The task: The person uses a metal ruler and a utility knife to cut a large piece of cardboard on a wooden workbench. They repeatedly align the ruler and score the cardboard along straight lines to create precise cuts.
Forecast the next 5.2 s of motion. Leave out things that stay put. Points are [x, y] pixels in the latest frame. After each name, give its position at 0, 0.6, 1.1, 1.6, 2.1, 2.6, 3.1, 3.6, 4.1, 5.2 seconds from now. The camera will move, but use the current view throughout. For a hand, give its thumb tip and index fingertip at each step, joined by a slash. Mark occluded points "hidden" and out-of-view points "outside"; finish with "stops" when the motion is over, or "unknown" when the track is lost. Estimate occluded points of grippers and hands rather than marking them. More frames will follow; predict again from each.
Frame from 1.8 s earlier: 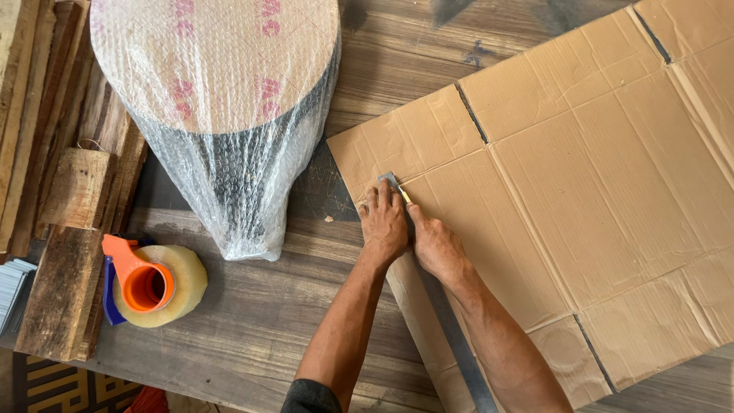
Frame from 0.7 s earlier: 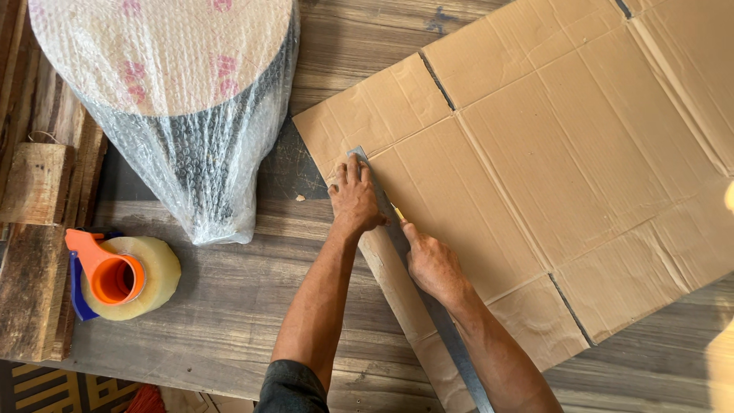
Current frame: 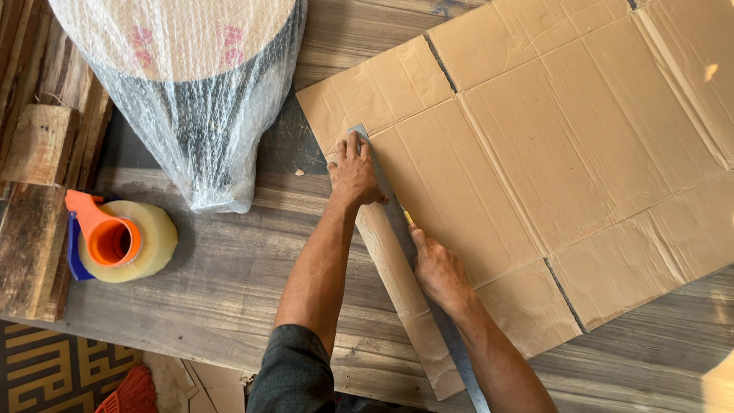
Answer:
long metal ruler: [417, 264] [422, 269] [423, 275] [424, 280] [422, 284] [426, 290] [429, 295] [430, 298] [434, 304] [439, 309]
yellow utility knife: [408, 218] [408, 218] [414, 230] [416, 238] [425, 260] [432, 272] [439, 286] [447, 304] [453, 317] [471, 350]
left hand: [391, 204]/[362, 144] [392, 210]/[388, 201] [395, 220]/[391, 213] [406, 242]/[398, 226] [406, 253]/[405, 244] [416, 264]/[409, 256] [420, 281]/[415, 265] [418, 282]/[417, 267] [431, 302]/[421, 270] [439, 312]/[420, 268]
right hand: [423, 253]/[412, 229] [416, 249]/[411, 228] [430, 263]/[420, 242] [432, 274]/[419, 250] [443, 299]/[430, 273] [451, 311]/[436, 284] [458, 327]/[443, 298] [467, 346]/[451, 314] [471, 358]/[455, 329] [489, 394]/[471, 361]

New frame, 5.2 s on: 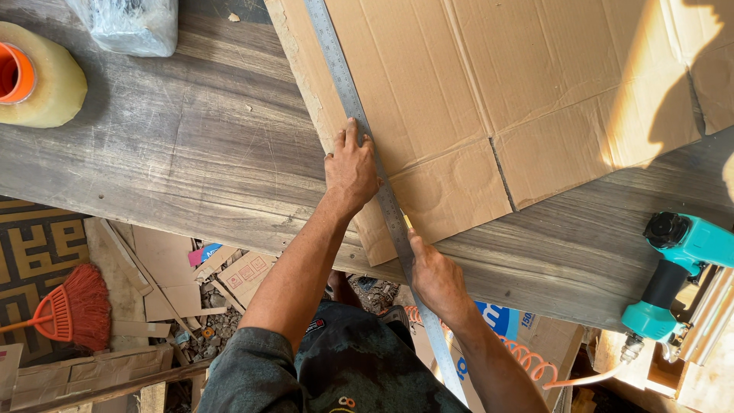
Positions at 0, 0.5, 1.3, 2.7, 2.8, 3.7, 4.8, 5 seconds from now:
long metal ruler: [382, 184] [381, 187] [377, 195] [474, 180] [476, 174] [524, 66] [527, 17] [503, 44]
yellow utility knife: [408, 223] [413, 236] [412, 190] [457, 144] [455, 132] [395, 35] [420, 36] [400, 66]
large flattened cardboard box: [537, 37] [537, 37] [537, 37] [539, 34] [539, 30] [540, 43] [546, 56] [531, 78]
left hand: [382, 186]/[366, 140] [379, 186]/[366, 141] [379, 196]/[368, 170] [292, 45]/[277, 44] [296, 57]/[287, 46] [258, 79]/[255, 85] [301, 89]/[298, 89] [288, 131]/[286, 131]
right hand: [419, 261]/[408, 233] [425, 274]/[411, 246] [400, 213]/[410, 212] [455, 158]/[465, 184] [452, 151]/[465, 180] [403, 50]/[430, 67] [425, 53]/[448, 57] [402, 81]/[427, 86]

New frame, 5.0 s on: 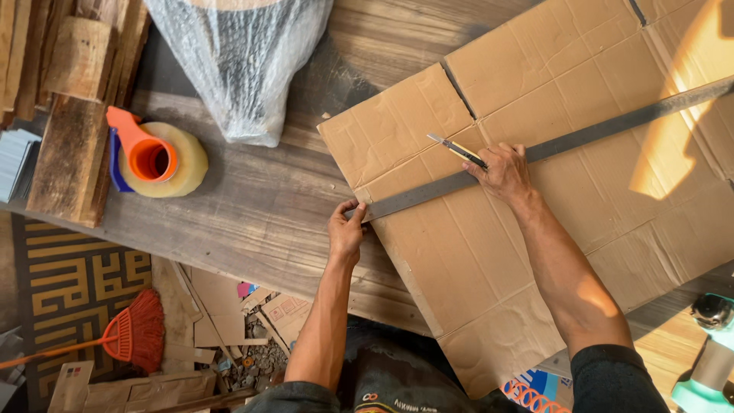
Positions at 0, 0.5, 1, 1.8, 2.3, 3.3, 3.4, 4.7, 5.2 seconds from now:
long metal ruler: [556, 145] [523, 106] [513, 99] [508, 122] [498, 118] [494, 129] [492, 126] [489, 123] [489, 122]
yellow utility knife: [461, 151] [431, 151] [429, 175] [404, 205] [407, 201] [410, 206] [410, 204] [410, 197] [409, 196]
large flattened cardboard box: [579, 166] [558, 171] [555, 168] [558, 191] [547, 184] stops
left hand: [363, 203]/[360, 202] [365, 214]/[354, 211] [368, 189]/[346, 184] [362, 230]/[362, 230] [359, 233]/[357, 233] stops
right hand: [463, 165]/[484, 168] [433, 164]/[446, 156] [429, 186]/[436, 179] [404, 209]/[417, 201] [399, 209]/[417, 199] [398, 211]/[419, 203] [397, 210]/[418, 203] [397, 206]/[416, 198] [395, 206]/[411, 196]

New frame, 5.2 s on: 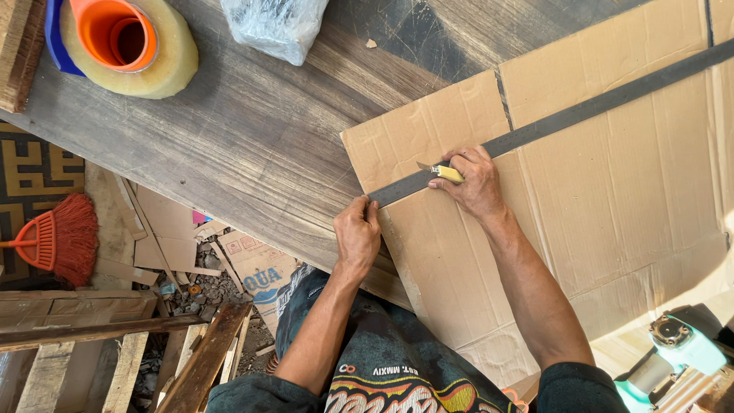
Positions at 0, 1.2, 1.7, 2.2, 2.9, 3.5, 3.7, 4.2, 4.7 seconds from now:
long metal ruler: [576, 114] [573, 113] [571, 115] [571, 115] [566, 116] [572, 130] [571, 125] stops
yellow utility knife: [447, 173] [447, 176] [447, 178] [445, 183] [437, 175] [424, 150] [427, 149] [426, 155] [432, 162]
left hand: [374, 201]/[373, 201] [380, 205]/[383, 200] [420, 243]/[393, 203] stops
right hand: [428, 181]/[450, 174] [429, 182]/[451, 176] [430, 182]/[453, 178] [430, 184]/[453, 180] [425, 185]/[448, 173] [423, 180]/[448, 159] [425, 177]/[448, 158] [424, 179]/[445, 161] [420, 177]/[447, 164]

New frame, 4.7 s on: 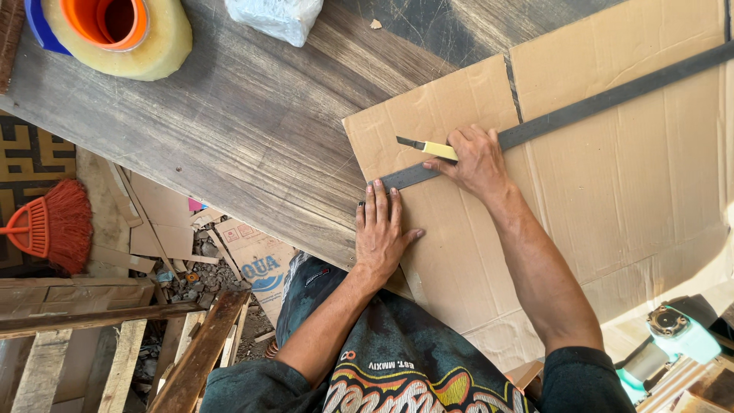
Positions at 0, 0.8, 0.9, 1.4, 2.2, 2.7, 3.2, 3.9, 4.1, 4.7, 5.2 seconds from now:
long metal ruler: [585, 108] [588, 239] [591, 240] [599, 244] [454, 168] [438, 161] [444, 157] [446, 155] [446, 154] [446, 152] [442, 167]
yellow utility knife: [437, 149] [458, 135] [461, 129] [459, 105] [450, 81] [470, 85] [472, 83] [476, 80] [477, 80] [470, 105] [471, 189]
left hand: [423, 234]/[396, 190] [425, 181]/[411, 136] [428, 172]/[414, 126] [431, 152]/[416, 105] [447, 77]/[431, 29] [445, 100]/[442, 28] [452, 98]/[444, 27] [453, 97]/[447, 28] [453, 97]/[446, 28] [459, 93]/[445, 39] [444, 169]/[449, 99]
right hand: [425, 165]/[452, 151] [454, 148]/[478, 155] [456, 142]/[481, 150] [460, 119]/[478, 124] [448, 94]/[459, 102] [442, 104]/[474, 111] [453, 101]/[468, 105] [455, 100]/[469, 103] [455, 99]/[469, 103] [442, 132]/[470, 129] [444, 202]/[479, 205]

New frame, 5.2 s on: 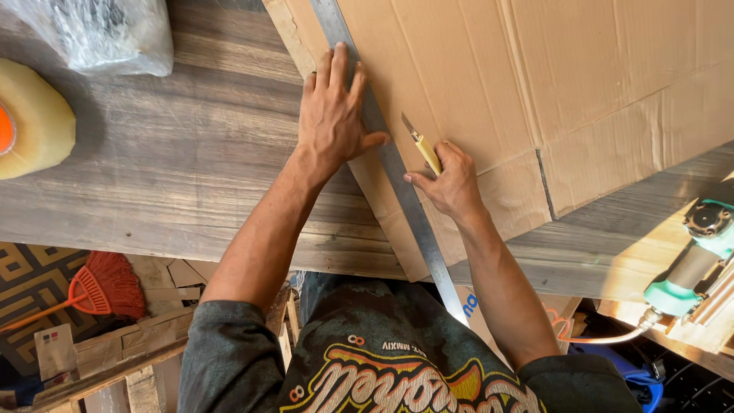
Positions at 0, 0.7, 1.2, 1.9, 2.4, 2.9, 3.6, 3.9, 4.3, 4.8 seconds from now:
long metal ruler: [382, 143] [391, 157] [391, 158] [386, 147] [384, 138] [386, 139] [385, 140] [375, 123] [379, 131] [380, 137]
yellow utility knife: [427, 153] [420, 153] [420, 154] [398, 76] outside outside outside outside outside hidden
left hand: [386, 144]/[359, 66] [392, 148]/[359, 67] [393, 149]/[359, 69] [369, 97]/[322, 7] [368, 102]/outside [369, 103]/outside [368, 99]/outside [368, 98]/outside [369, 103]/outside [364, 103]/[324, 25]
right hand: [403, 177]/[440, 168] [406, 178]/[437, 169] [406, 178]/[435, 169] [390, 95]/[401, 103] [333, 3]/[343, 2] [333, 4]/[347, 0] [334, 5]/[348, 3] [334, 3]/[347, 4] [334, 8]/[345, 9] [340, 26]/[349, 39]

